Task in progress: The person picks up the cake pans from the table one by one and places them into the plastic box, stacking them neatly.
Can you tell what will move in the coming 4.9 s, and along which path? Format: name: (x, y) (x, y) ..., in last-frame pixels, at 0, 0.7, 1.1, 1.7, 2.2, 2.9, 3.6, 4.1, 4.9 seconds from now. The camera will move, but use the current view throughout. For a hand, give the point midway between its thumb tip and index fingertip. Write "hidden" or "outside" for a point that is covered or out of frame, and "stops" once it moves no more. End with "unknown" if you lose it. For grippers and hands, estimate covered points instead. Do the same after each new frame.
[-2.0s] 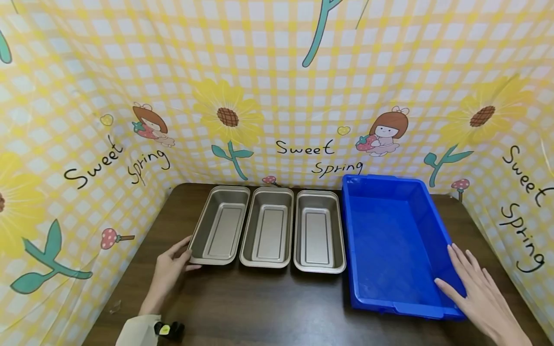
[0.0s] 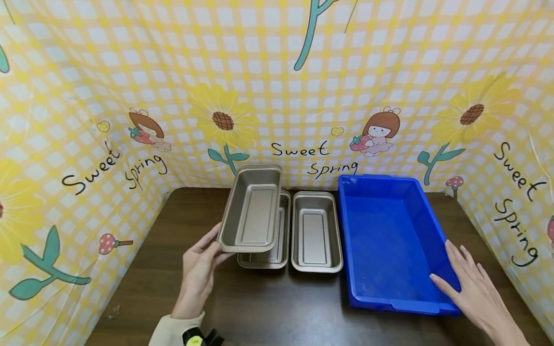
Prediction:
metal rectangular cake pan: (252, 208) (331, 207) (367, 209) (392, 215) (397, 222) (398, 228) stops
left hand: (215, 232) (293, 224) (330, 221) (358, 226) (366, 235) (368, 244) (349, 226) (302, 221) (238, 234)

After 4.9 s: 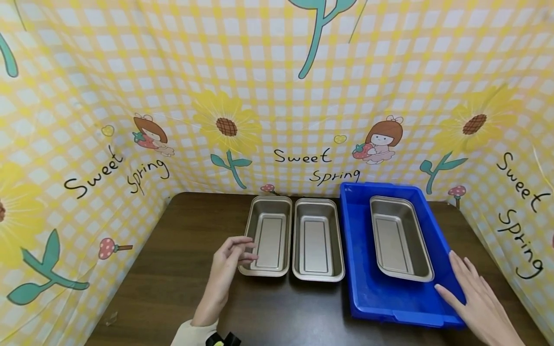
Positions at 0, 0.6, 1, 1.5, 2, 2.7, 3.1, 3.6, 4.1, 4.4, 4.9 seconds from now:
metal rectangular cake pan: (267, 235) (267, 235) (267, 235) (267, 235) (267, 235) (264, 232) (270, 225) (287, 221) (313, 220) (328, 217) (356, 222)
left hand: (239, 241) (222, 254) (228, 255) (234, 257) (235, 257) (233, 252) (237, 247) (253, 240) (278, 238) (292, 233) (320, 235)

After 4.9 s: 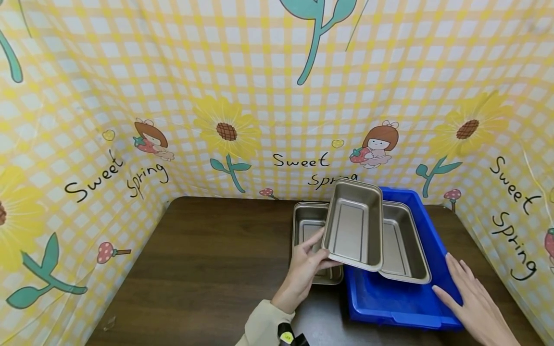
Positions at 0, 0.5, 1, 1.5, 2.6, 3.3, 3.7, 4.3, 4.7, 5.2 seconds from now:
metal rectangular cake pan: (354, 225) (378, 225) (397, 228) (402, 230) (401, 234) (401, 238) stops
left hand: (319, 237) (345, 236) (365, 237) (372, 241) (373, 246) (375, 254) (379, 254) (360, 246) (338, 247) (311, 256)

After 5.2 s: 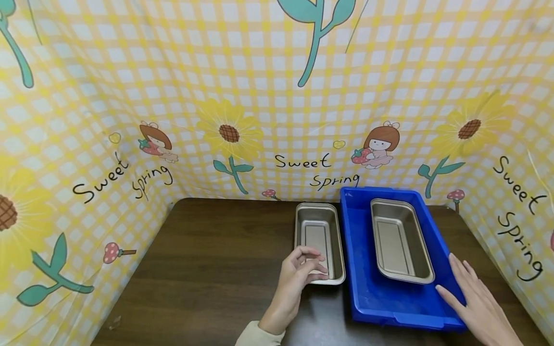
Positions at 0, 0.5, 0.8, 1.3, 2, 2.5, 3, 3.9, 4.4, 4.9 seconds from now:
metal rectangular cake pan: (319, 243) (319, 243) (319, 243) (319, 243) (319, 243) (319, 241) (318, 239) (319, 233) (328, 228) (336, 224)
left hand: (312, 255) (286, 263) (280, 269) (286, 268) (288, 262) (288, 261) (287, 258) (287, 251) (295, 245) (303, 241)

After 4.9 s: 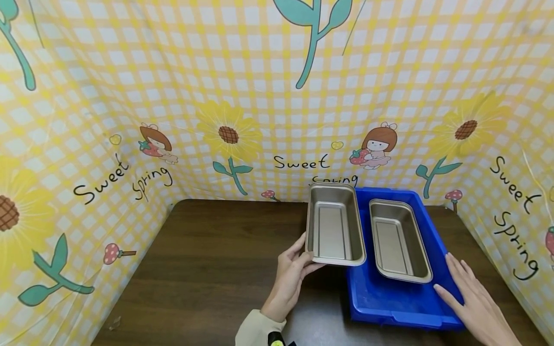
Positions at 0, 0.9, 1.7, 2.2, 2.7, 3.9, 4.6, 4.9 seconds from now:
metal rectangular cake pan: (334, 224) (361, 222) (388, 224) (396, 226) (402, 228) (402, 234) stops
left hand: (302, 241) (329, 236) (355, 234) (365, 235) (372, 236) (373, 247) (375, 255) (378, 255)

